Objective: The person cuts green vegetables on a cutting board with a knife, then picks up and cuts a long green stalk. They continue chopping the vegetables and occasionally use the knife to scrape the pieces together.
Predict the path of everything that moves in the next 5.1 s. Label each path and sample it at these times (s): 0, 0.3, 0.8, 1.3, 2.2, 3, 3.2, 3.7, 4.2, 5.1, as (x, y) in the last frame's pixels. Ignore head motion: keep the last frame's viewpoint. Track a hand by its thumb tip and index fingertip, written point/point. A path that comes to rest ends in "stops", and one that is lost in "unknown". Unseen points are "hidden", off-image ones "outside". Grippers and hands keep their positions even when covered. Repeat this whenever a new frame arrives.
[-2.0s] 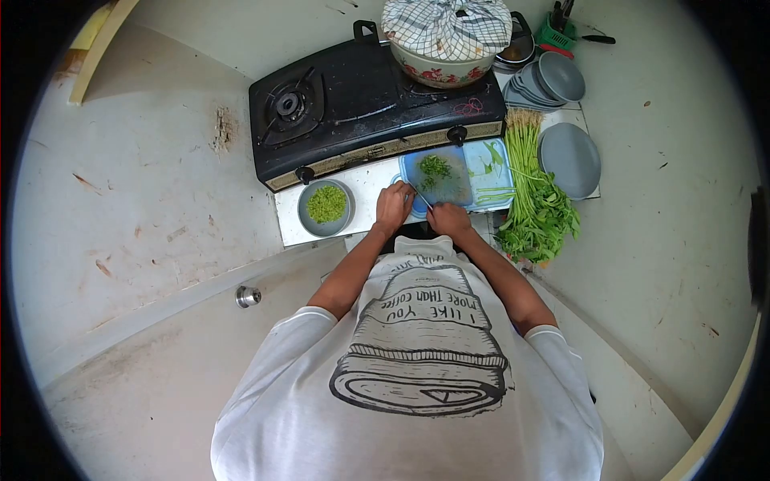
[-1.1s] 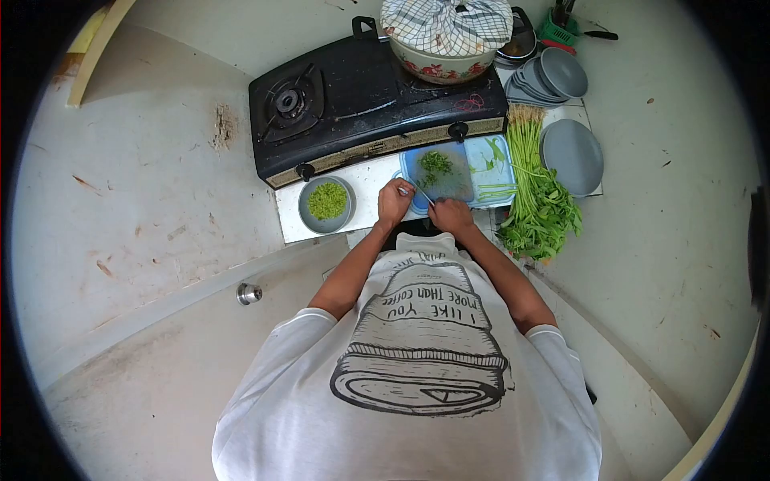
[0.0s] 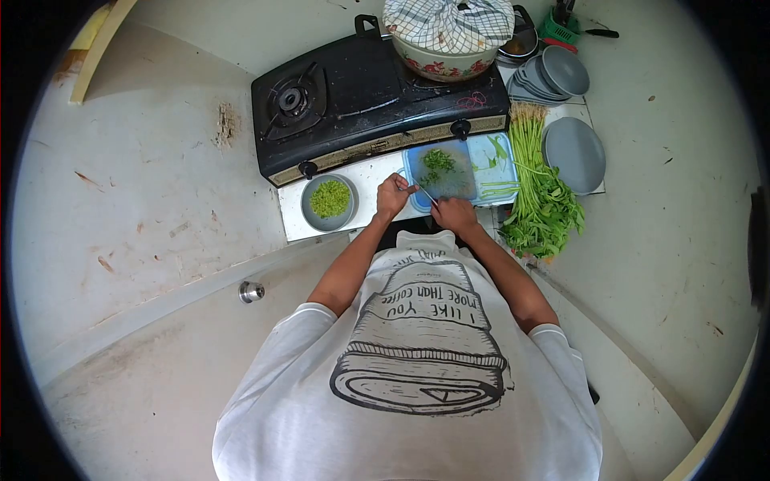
red-handled kitchen knife: (430, 196) (430, 197) (431, 195) (430, 195) (429, 197) (432, 191) (428, 195) (435, 177) (443, 186) (470, 215)
left hand: (417, 188)/(404, 187) (417, 188)/(405, 188) (417, 187)/(406, 188) (417, 188)/(406, 188) (417, 188)/(406, 188) (408, 192)/(406, 189) (403, 191)/(402, 189) (418, 192)/(423, 171) (415, 180)/(435, 161) (473, 163)/(483, 159)
right hand: (432, 207)/(443, 209) (432, 207)/(443, 211) (433, 206)/(444, 208) (433, 206)/(444, 208) (431, 208)/(443, 210) (435, 201)/(447, 205) (431, 207)/(446, 210) (442, 195)/(453, 192) (446, 201)/(456, 198) (463, 232)/(470, 244)

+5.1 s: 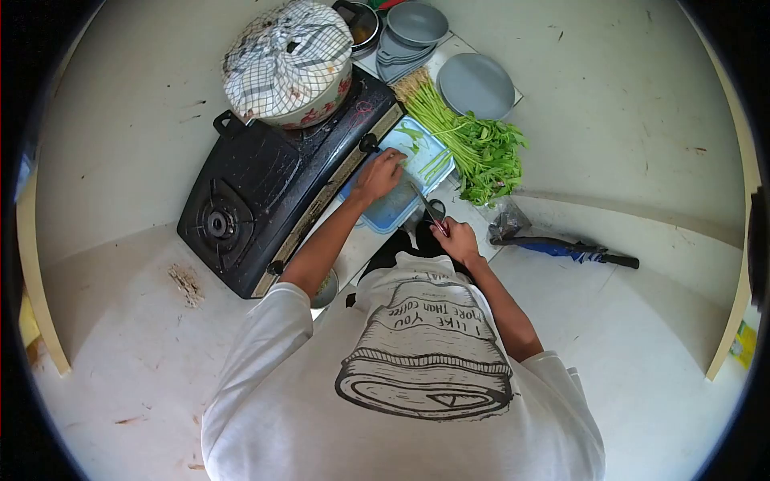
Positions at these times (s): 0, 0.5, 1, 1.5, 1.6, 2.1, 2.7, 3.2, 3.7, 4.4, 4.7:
red-handled kitchen knife: (428, 208) (446, 208) (455, 199) (456, 191) (457, 190) (449, 179) (452, 183) (465, 138) (460, 126) (446, 140) (434, 145)
few thin green stalks: (410, 133) (412, 135) (413, 137) (414, 138) (413, 138) (412, 142) (412, 145) (425, 160) (438, 164) (440, 178) (436, 188)
left hand: (399, 166)/(404, 156) (417, 144)/(426, 133) (407, 145)/(417, 135) (409, 143)/(412, 138) (410, 135)/(412, 133) (406, 154)/(409, 148) (410, 160)/(412, 155) (418, 158)/(420, 157) (432, 168)/(434, 168) (430, 183)/(435, 180) (429, 192)/(433, 190)
right hand: (433, 227)/(445, 231) (447, 227)/(457, 232) (454, 216)/(463, 225) (455, 208)/(464, 217) (455, 206)/(464, 214) (450, 199)/(460, 206) (452, 198)/(461, 207) (450, 159)/(452, 161) (444, 155)/(449, 148) (444, 172)/(452, 166) (441, 181)/(449, 175)

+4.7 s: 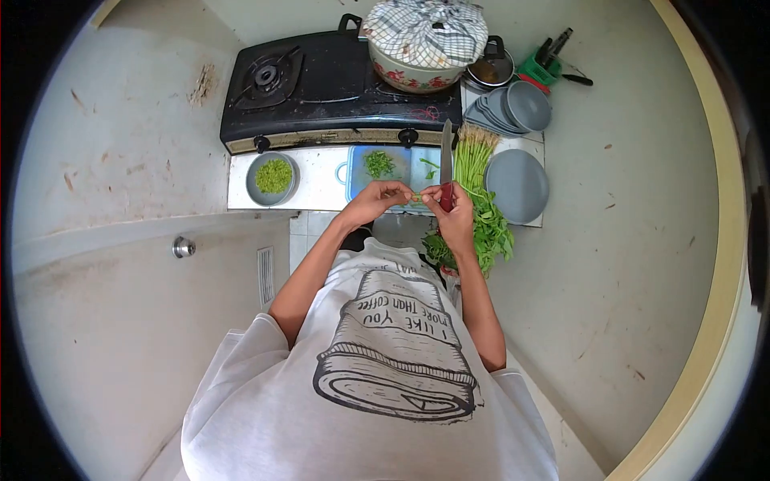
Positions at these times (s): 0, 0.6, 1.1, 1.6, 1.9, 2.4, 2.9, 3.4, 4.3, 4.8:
red-handled kitchen knife: (446, 170) (417, 146) (386, 135) (381, 131) (375, 138) (388, 136) (386, 157) (374, 192) stops
few thin green stalks: (416, 197) (382, 178) (358, 160) (357, 157) (358, 161) (355, 160) (357, 173) stops
left hand: (409, 197)/(413, 200) (374, 183)/(380, 178) (346, 165)/(356, 159) (347, 166)/(357, 164) (349, 163)/(358, 166) (347, 165)/(354, 163) (346, 175)/(353, 172) (346, 182)/(358, 176) stops
right hand: (425, 196)/(434, 198) (396, 174)/(404, 179) (370, 158)/(377, 161) (368, 153)/(374, 154) (366, 157)/(370, 157) (365, 160)/(373, 161) (375, 176)/(381, 180) (372, 205)/(382, 210) stops

